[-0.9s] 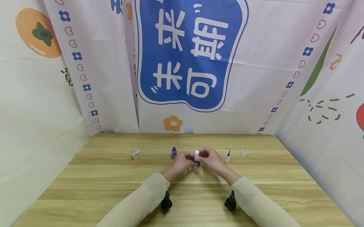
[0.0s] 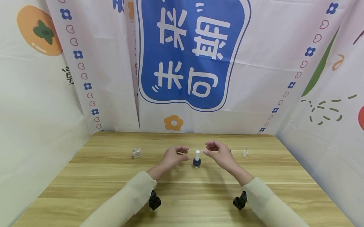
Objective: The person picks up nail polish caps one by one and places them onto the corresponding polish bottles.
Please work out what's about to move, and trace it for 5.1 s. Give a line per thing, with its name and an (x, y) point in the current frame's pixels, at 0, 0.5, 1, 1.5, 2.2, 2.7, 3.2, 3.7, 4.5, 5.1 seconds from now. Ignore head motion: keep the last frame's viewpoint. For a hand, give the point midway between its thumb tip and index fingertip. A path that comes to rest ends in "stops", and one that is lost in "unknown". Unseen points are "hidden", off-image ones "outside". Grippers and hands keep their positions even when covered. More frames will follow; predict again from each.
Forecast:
white cap with purple brush: (229, 158) (229, 158) (229, 158) (229, 158) (229, 158) (229, 157) (228, 157) (228, 158) (230, 153) (229, 151)
left hand: (185, 153) (173, 146) (165, 144) (166, 146) (171, 150) stops
right hand: (200, 148) (210, 142) (224, 142) (230, 145) (223, 155) (222, 158) (222, 159) (223, 160) (223, 155) (222, 153)

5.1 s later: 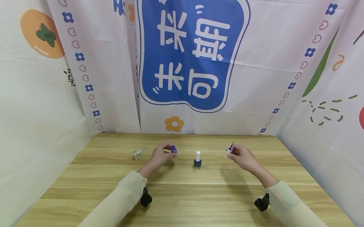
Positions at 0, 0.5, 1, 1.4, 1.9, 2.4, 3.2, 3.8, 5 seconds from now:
purple nail polish bottle: (173, 150) (177, 153) (181, 159) (183, 162) (184, 164) (185, 165) (186, 167) (188, 168) (190, 170)
white cap with purple brush: (229, 151) (224, 149) (216, 150) (210, 153) (205, 158) (203, 160) (201, 160) (199, 161) (194, 161)
left hand: (171, 152) (174, 154) (179, 161) (181, 164) (182, 167) (184, 167) (185, 169) (187, 170) (189, 170)
right hand: (222, 154) (218, 152) (209, 152) (204, 156) (198, 161) (196, 162) (194, 162) (192, 163) (187, 165)

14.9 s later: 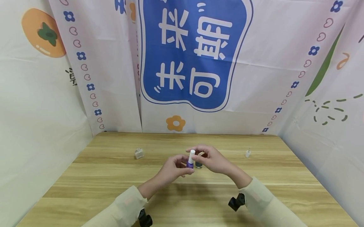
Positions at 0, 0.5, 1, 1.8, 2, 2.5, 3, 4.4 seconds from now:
purple nail polish bottle: (190, 165) (189, 165) (189, 165) (188, 164) (188, 164) (185, 162) (179, 158) (169, 156)
white cap with purple brush: (192, 156) (191, 156) (191, 156) (191, 155) (190, 154) (186, 152) (180, 150) (169, 149)
left hand: (188, 165) (188, 165) (187, 166) (186, 164) (186, 164) (182, 161) (177, 158) (165, 155)
right hand: (184, 154) (184, 155) (184, 156) (184, 154) (183, 154) (179, 151) (173, 148) (164, 147)

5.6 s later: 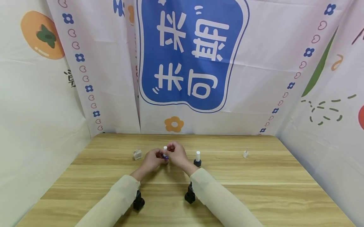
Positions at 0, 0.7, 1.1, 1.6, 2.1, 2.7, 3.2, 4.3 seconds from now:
left hand: (162, 157) (161, 157) (162, 156) (161, 152) (159, 146) (150, 141) (136, 139) (130, 147)
right hand: (161, 149) (159, 149) (161, 147) (164, 141) (176, 133) (202, 131) (223, 132) (247, 147)

